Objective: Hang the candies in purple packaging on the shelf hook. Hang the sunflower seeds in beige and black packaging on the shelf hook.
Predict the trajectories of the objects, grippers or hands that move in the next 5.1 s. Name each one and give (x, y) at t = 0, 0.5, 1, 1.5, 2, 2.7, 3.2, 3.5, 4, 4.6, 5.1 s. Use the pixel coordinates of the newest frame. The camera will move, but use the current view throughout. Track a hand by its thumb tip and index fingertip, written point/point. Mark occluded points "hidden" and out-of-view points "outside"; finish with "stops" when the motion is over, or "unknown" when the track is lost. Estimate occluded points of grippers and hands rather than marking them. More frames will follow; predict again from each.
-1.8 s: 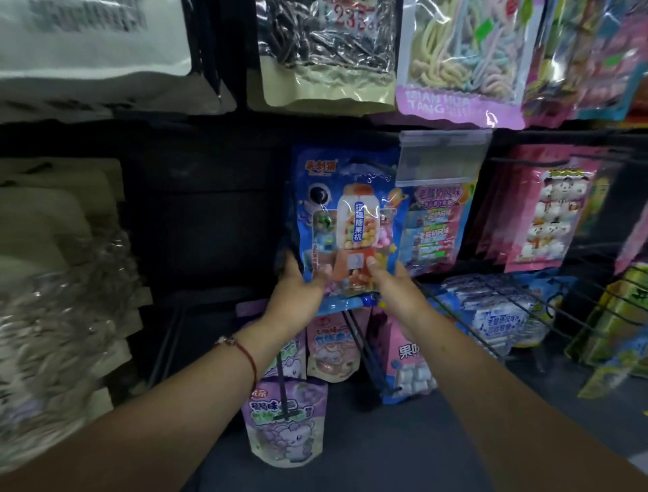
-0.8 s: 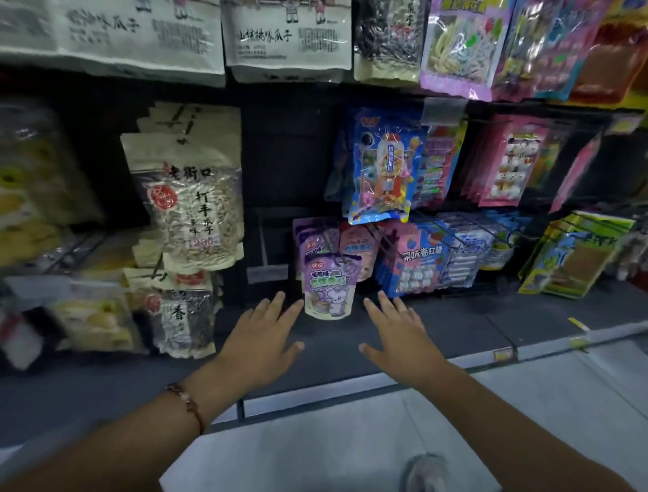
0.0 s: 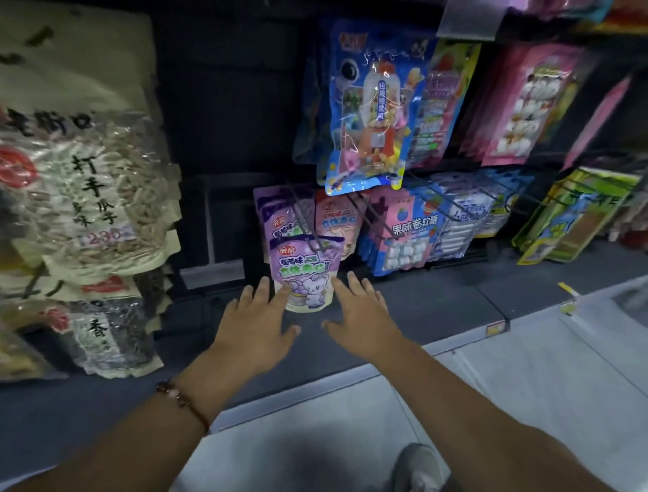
purple candy pouch: (305, 273) (305, 273) (307, 268) (297, 246) stops
large beige sunflower seed bag: (79, 178) (79, 178) (79, 178) (79, 178) (79, 178) (79, 178) (79, 178) (79, 178) (79, 178) (91, 180) (113, 162)
left hand: (300, 322)/(288, 277) (298, 317)/(289, 275) (298, 298)/(298, 256) (297, 269)/(287, 232) (309, 263)/(277, 236) (300, 306)/(287, 267) (294, 359)/(283, 311) (245, 379)/(230, 320) (29, 419)/(32, 338) (40, 241)/(3, 175) (84, 202)/(43, 138)
right hand: (322, 319)/(333, 271) (314, 307)/(320, 266) (315, 287)/(314, 249) (306, 260)/(314, 225) (298, 244)/(305, 250) (311, 286)/(325, 257) (328, 345)/(337, 295) (288, 363)/(297, 309) (174, 351)/(180, 290) (64, 250)/(61, 171) (74, 209)/(72, 146)

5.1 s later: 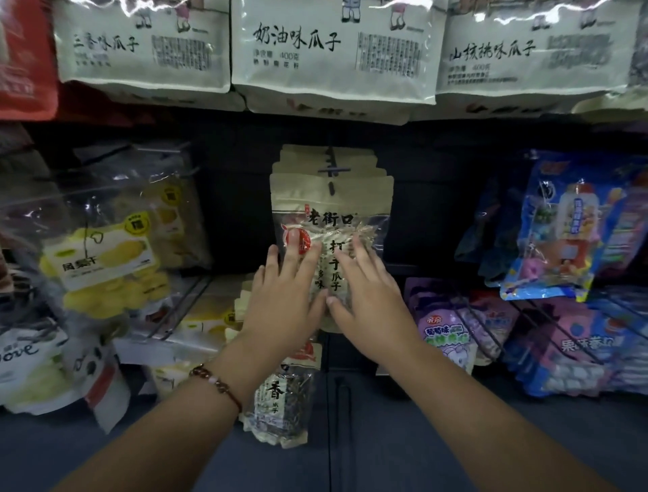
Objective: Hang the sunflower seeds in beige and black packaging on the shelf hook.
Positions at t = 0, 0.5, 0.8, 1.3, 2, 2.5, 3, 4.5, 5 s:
small beige and black sunflower seed bag: (277, 396) (277, 396) (277, 396) (277, 396) (277, 396) (277, 396) (276, 386) (276, 367) (274, 367)
left hand: (327, 286)/(316, 237) (323, 284)/(271, 245) (329, 280)/(278, 254) (308, 313)/(262, 271) outside/(237, 424) (266, 481)/(255, 414) (255, 451)/(253, 394) (251, 417)/(244, 371) outside/(136, 437)
right hand: (327, 292)/(334, 245) (342, 283)/(383, 250) (327, 271)/(358, 275) (333, 297)/(373, 272) outside/(303, 417) outside/(279, 421) (273, 468)/(276, 402) (275, 381)/(304, 379) outside/(219, 412)

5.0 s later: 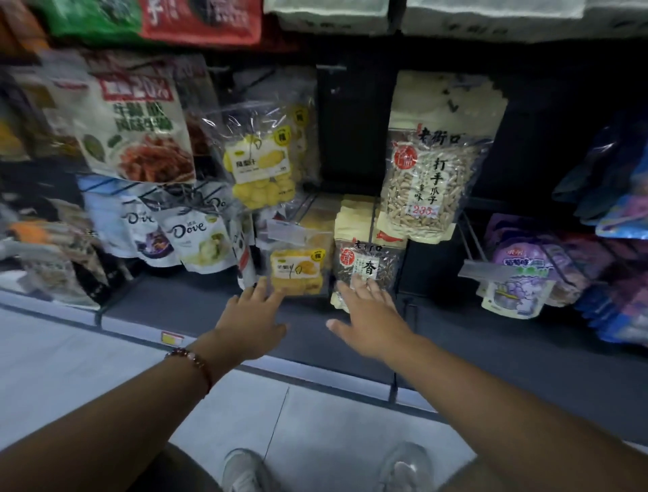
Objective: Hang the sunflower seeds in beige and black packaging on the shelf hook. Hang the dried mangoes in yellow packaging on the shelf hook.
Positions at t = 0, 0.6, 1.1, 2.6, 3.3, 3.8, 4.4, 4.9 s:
yellow dried mango bag: (299, 266) (299, 266) (301, 258) (307, 242) (307, 250) stops
clear dried pineapple bag: (256, 157) (256, 157) (256, 157) (256, 157) (256, 157) (256, 157) (259, 147) (265, 146)
left hand: (288, 321)/(285, 281) (274, 316)/(275, 277) (296, 286)/(296, 252) (299, 258)/(285, 241) (256, 283)/(247, 241) (238, 208)/(228, 164) (250, 177)/(234, 132) (245, 166)/(224, 120)
right hand: (328, 317)/(340, 274) (299, 305)/(308, 271) (295, 282)/(306, 252) (300, 256)/(305, 255) (299, 278)/(313, 234) (249, 207)/(268, 167) (242, 169)/(256, 139) (262, 151)/(284, 155)

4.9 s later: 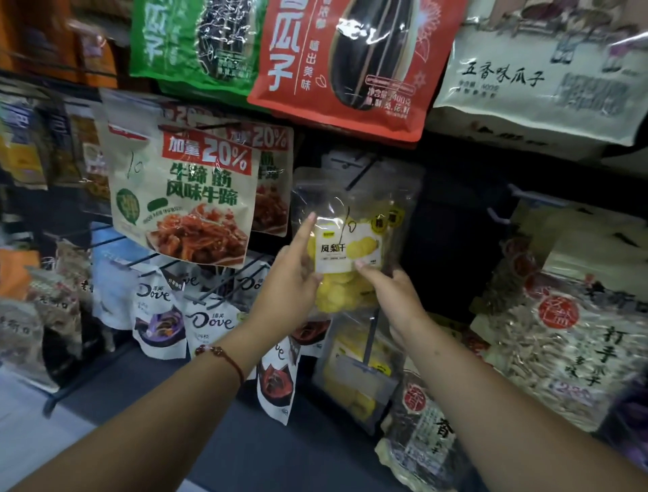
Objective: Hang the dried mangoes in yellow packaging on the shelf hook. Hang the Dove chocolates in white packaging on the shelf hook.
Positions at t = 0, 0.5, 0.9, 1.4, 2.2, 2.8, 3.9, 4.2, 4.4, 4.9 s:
clear dried pineapple bag: (346, 246) (352, 245) (362, 225) (360, 234) stops
white and red Dove chocolate pouch: (277, 375) (277, 375) (277, 375) (277, 375) (277, 375) (277, 375) (288, 328) (296, 318) (293, 320) (285, 319)
left hand: (319, 270)/(311, 211) (340, 263)/(314, 208) (333, 253)/(327, 205) (323, 297)/(323, 246) (200, 491)/(221, 399) (213, 440)/(234, 381) (269, 367)/(285, 327) (280, 349)/(298, 313) (282, 351)/(292, 318) (277, 376)/(295, 345)
right hand: (350, 258)/(366, 260) (342, 293)/(351, 246) (340, 279)/(341, 244) (341, 313)/(349, 265) outside/(268, 424) (211, 425)/(242, 362) (278, 379)/(294, 335) (297, 347)/(309, 310) (292, 349)/(312, 317) (278, 360)/(308, 327)

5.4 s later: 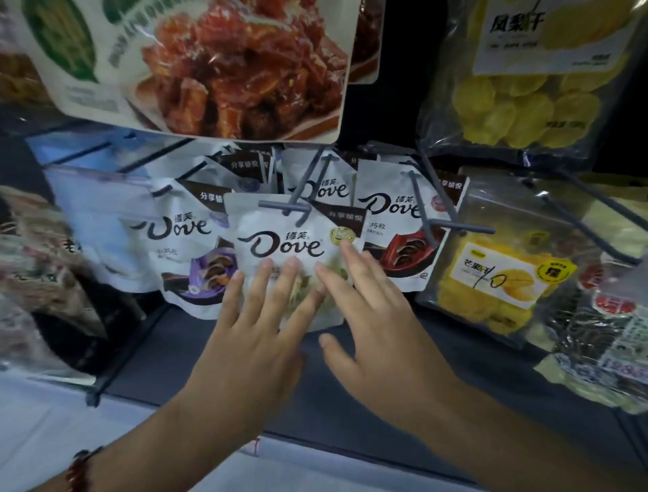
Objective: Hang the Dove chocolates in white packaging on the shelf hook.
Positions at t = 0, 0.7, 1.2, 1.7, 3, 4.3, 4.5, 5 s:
white and yellow Dove chocolate pouch: (292, 259) (303, 249) (308, 243) (321, 226) (325, 222) (303, 220) stops
white and purple Dove chocolate pouch: (192, 249) (192, 249) (192, 249) (192, 249) (192, 249) (203, 241) (215, 231) (230, 231)
left hand: (296, 355)/(309, 284) (291, 298)/(285, 228) (283, 299)/(285, 234) (300, 265)/(298, 206) (313, 292)/(302, 225) (192, 302)/(186, 239) (205, 285)/(200, 227) (209, 276)/(161, 221)
right hand: (323, 331)/(314, 259) (311, 282)/(304, 231) (322, 282)/(313, 235) (322, 273)/(322, 224) (332, 276)/(342, 239) (180, 306)/(188, 232) (206, 286)/(214, 221) (226, 257)/(252, 238)

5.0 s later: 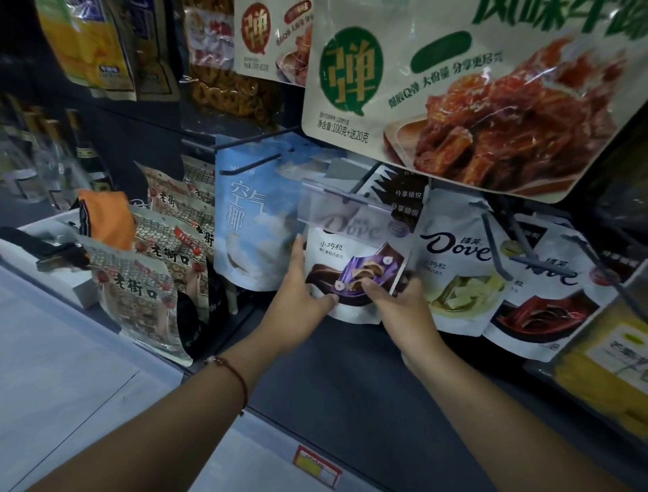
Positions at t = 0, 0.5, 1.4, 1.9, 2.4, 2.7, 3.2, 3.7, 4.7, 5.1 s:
left hand: (337, 295)/(304, 233) (345, 281)/(315, 237) (333, 249)/(335, 251) (305, 214)/(342, 230) (334, 274)/(323, 249) (326, 272)/(320, 251) (330, 310)/(319, 261) (428, 345)/(439, 292) (377, 338)/(397, 287) (364, 345)/(395, 297)
right hand: (361, 281)/(381, 266) (358, 270)/(354, 276) (343, 274)/(350, 266) (359, 274)/(364, 271) (349, 275)/(362, 270) (345, 292)/(369, 267) (380, 306)/(404, 270) (477, 345)/(480, 300) (480, 307)/(497, 283) (458, 331)/(500, 282)

